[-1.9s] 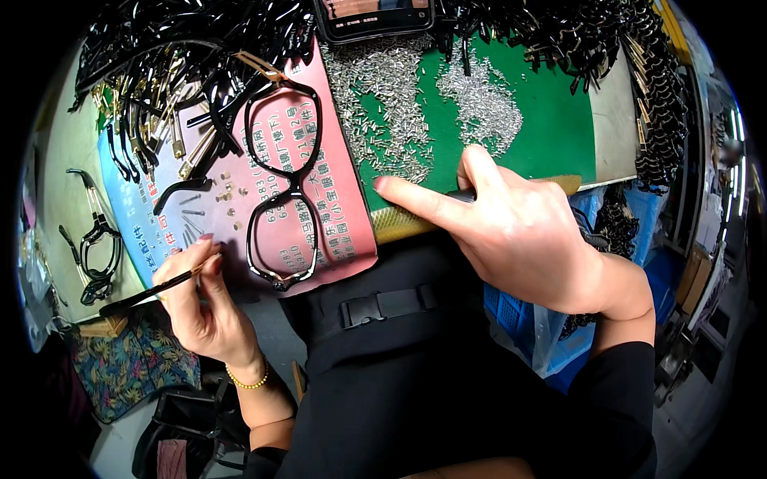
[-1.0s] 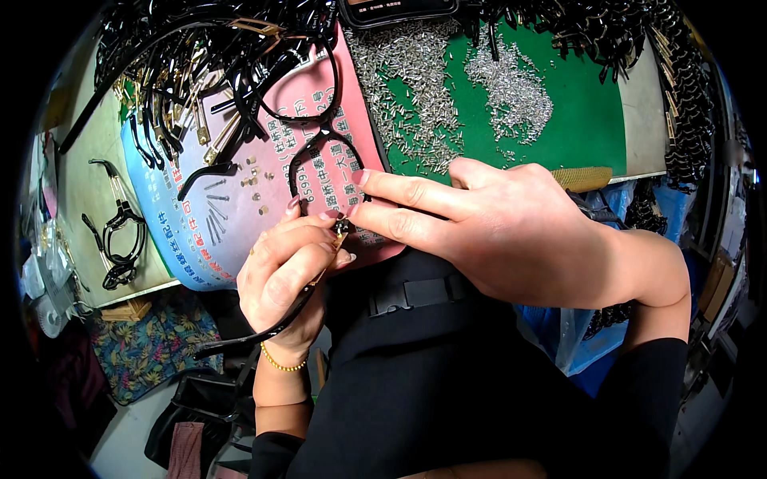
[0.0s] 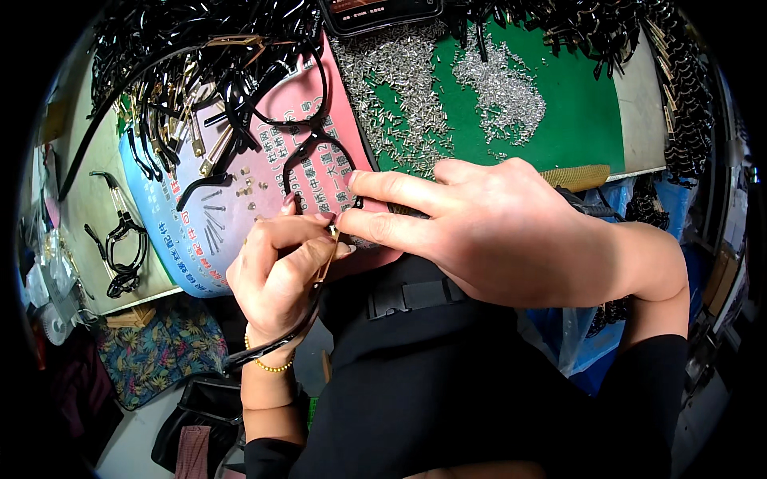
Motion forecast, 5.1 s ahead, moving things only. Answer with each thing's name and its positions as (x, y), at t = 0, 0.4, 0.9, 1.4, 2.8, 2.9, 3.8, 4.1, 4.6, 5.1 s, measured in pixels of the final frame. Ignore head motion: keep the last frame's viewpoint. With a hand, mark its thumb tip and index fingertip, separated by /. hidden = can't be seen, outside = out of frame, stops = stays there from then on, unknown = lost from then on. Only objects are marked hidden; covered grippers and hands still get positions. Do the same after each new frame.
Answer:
black and gold temple arm: (302, 326) (300, 326) (312, 334) (276, 320) hidden hidden hidden hidden hidden hidden
black electric screwdriver: (575, 204) (570, 187) (558, 192) hidden (639, 160) (627, 164) (592, 200) (596, 204) (549, 209) (551, 229)
black and gold temple arm: hidden hidden hidden hidden (613, 175) (604, 176) (550, 200) (555, 204) (486, 221) (387, 112)
left hand: (328, 241)/(321, 240) (332, 246)/(323, 240) (335, 246)/(322, 247) (334, 250)/(315, 248) (162, 193)/(158, 161) (225, 195)/(226, 163) (447, 244)/(447, 241) (458, 249)/(458, 243) (443, 239)/(454, 225) (402, 195)/(398, 157)
right hand: (440, 233)/(366, 216) (433, 226)/(369, 216) (405, 230)/(375, 208) (514, 121)/(516, 103) (577, 164)/(599, 155) (567, 173)/(589, 163) (536, 201)/(547, 198) (546, 212)/(541, 203) (524, 215)/(524, 187) (542, 198)/(510, 159)

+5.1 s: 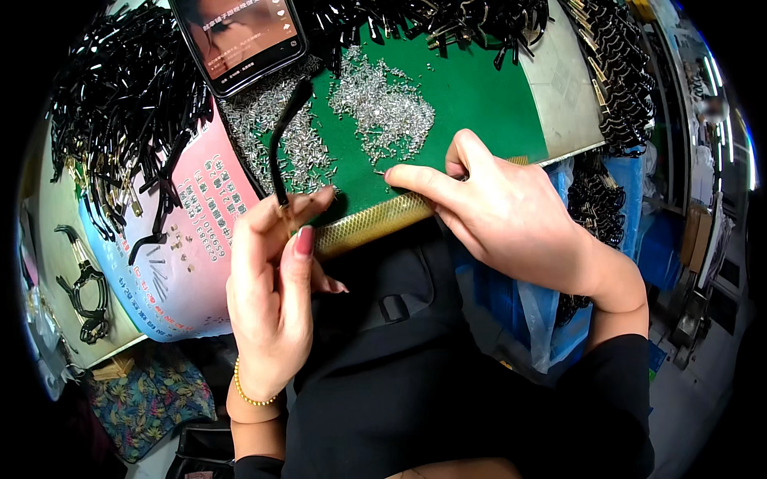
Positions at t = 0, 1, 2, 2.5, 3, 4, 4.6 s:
black electric screwdriver: (452, 237) (455, 287) (319, 228) (439, 239) (420, 261) (423, 178) (480, 292)
black and gold temple arm: (274, 156) (331, 167) (312, 297) (308, 361) (354, 366) (244, 305) (357, 308)
black and gold temple arm: (145, 241) (145, 241) (259, 241) (363, 251) (387, 274) (309, 162) (338, 160)
left hand: (298, 230)/(292, 195) (317, 237)/(307, 206) (116, 208)/(111, 198) (316, 273)/(314, 253) (314, 304)/(332, 265) (311, 230)/(323, 206) (324, 230)/(314, 196)
right hand: (452, 205)/(407, 173) (379, 250)/(350, 207) (295, 260)/(292, 225) (386, 273)/(358, 243) (405, 287)/(400, 229) (457, 195)/(415, 163) (403, 252)/(372, 201)

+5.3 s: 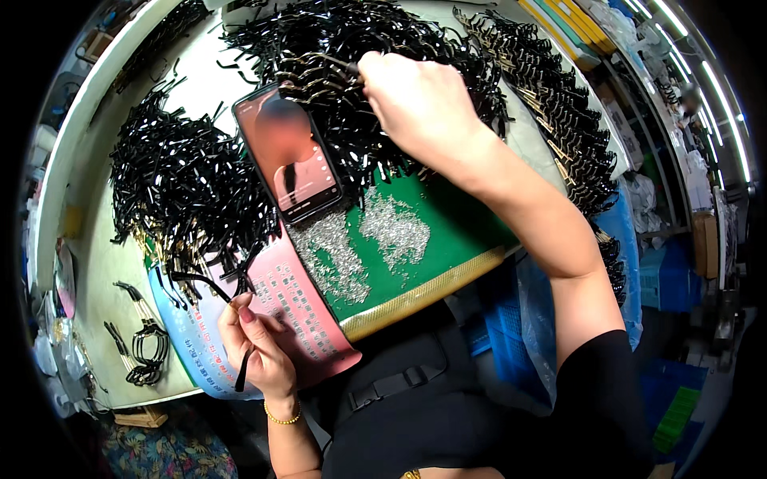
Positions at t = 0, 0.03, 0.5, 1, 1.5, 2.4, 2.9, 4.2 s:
black electric screwdriver: (350, 67) (350, 62) (376, 343) (431, 276) (432, 276) hidden hidden (370, 311)
black and gold temple arm: (244, 363) (242, 365) (258, 411) (287, 386) (318, 385) (203, 289) (222, 301) hidden
black and gold temple arm: (209, 283) (207, 283) (186, 350) (272, 274) (316, 289) (204, 258) (213, 265) (260, 294)
black eyeglass frame: hidden hidden (299, 314) (322, 355) (322, 355) (310, 334) (318, 346) (320, 374)
left hand: (245, 313)/(245, 297) (243, 314)/(243, 297) (237, 345)/(223, 317) (299, 304)/(306, 290) (327, 309)/(336, 289) (248, 276)/(244, 257) (267, 288)/(267, 274) (294, 321)/(304, 306)
right hand: (386, 86)/(385, 79) (389, 81)/(387, 75) (358, 376)/(350, 353) (428, 296)/(392, 278) (431, 294)/(390, 276) (421, 286)/(390, 263) (421, 286)/(375, 262) (385, 323)/(337, 321)

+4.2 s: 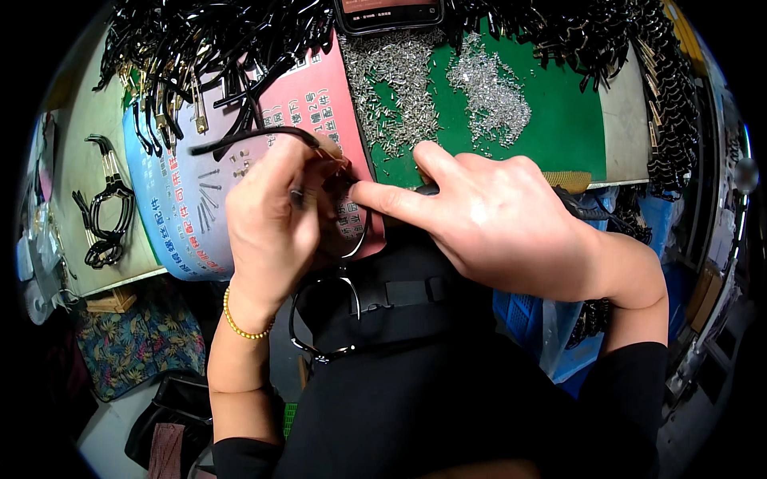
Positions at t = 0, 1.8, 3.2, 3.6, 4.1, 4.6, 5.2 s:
black electric screwdriver: (428, 189) (471, 187) (570, 213) (570, 216) (565, 208) stops
black and gold temple arm: hidden (125, 152) (264, 314) (285, 324) (281, 322) (297, 334) (307, 296)
black and gold temple arm: (270, 131) (183, 54) (205, 8) (188, 17) (175, 23) (167, 37) (163, 47)
black eyeglass frame: (332, 266) (338, 149) (328, 129) stops
left hand: (311, 180)/(333, 159) (158, 129)/(186, 86) (336, 248)/(317, 251) (338, 249)/(326, 250) (336, 260)/(322, 253) (339, 258)/(328, 251) (321, 238)/(325, 232)
right hand: (441, 213)/(377, 192) (473, 202)/(419, 173) (443, 229)/(367, 207) (442, 229)/(368, 214) (439, 230)/(364, 217) (433, 234)/(364, 218) (440, 234)/(367, 214)

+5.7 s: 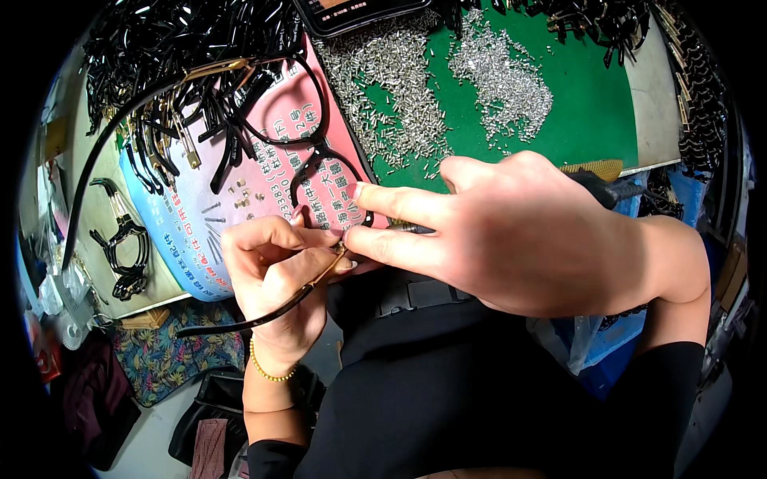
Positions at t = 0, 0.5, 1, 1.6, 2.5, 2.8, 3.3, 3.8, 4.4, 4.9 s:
black electric screwdriver: (590, 192) (575, 177) (502, 198) (518, 195) (517, 211) (552, 203) outside (591, 4) (628, 166) (519, 242)
black and gold temple arm: (278, 311) (325, 338) hidden hidden hidden hidden hidden hidden hidden hidden
left hand: (337, 249)/(326, 252) (342, 256)/(334, 257) (189, 272)/(177, 274) (149, 159)/(134, 170) (172, 163)/(170, 180) (159, 157)/(163, 168) (182, 154)/(176, 173) (198, 158)/(189, 169) (360, 231)/(378, 220) (371, 263)/(391, 217)
right hand: (457, 238)/(378, 232) (419, 227)/(378, 210) (485, 200)/(460, 184) (484, 206)/(476, 202) (482, 233)/(475, 223) (507, 215)/(500, 205) outside (559, 1)/(569, 4) (579, 200)/(590, 181) (451, 256)/(456, 227)

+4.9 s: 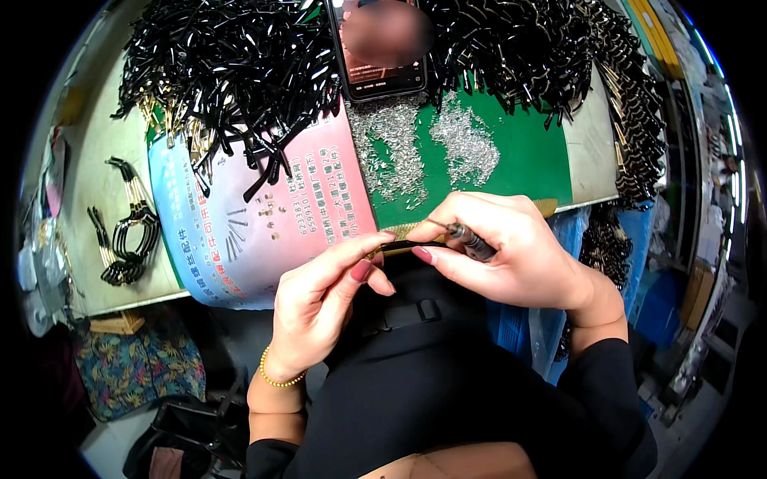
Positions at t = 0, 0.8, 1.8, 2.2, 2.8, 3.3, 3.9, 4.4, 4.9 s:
black electric screwdriver: (472, 243) (509, 223) (489, 248) (480, 260) (429, 237) (306, 138) (511, 202) (512, 220) (504, 225)
black and gold temple arm: (405, 244) (343, 174) (370, 173) (396, 172) hidden hidden (409, 316) (430, 324) (428, 322)
black and gold temple arm: hidden hidden hidden hidden hidden hidden (482, 201) (491, 217) (485, 222)
left hand: (367, 266)/(385, 232) (350, 232)/(348, 192) (373, 230)/(374, 207) (386, 229)/(393, 210) (321, 239)/(308, 199) (196, 143)/(185, 156) (407, 257)/(408, 243) (434, 266)/(435, 250) (424, 262)/(430, 247)
right hand: (428, 254)/(431, 235) (501, 226)/(486, 196) (507, 221)/(478, 192) (451, 250)/(414, 212) (411, 245)/(394, 194) (326, 159)/(336, 138) (461, 214)/(472, 203) (468, 230)/(468, 223) (460, 235)/(455, 233)

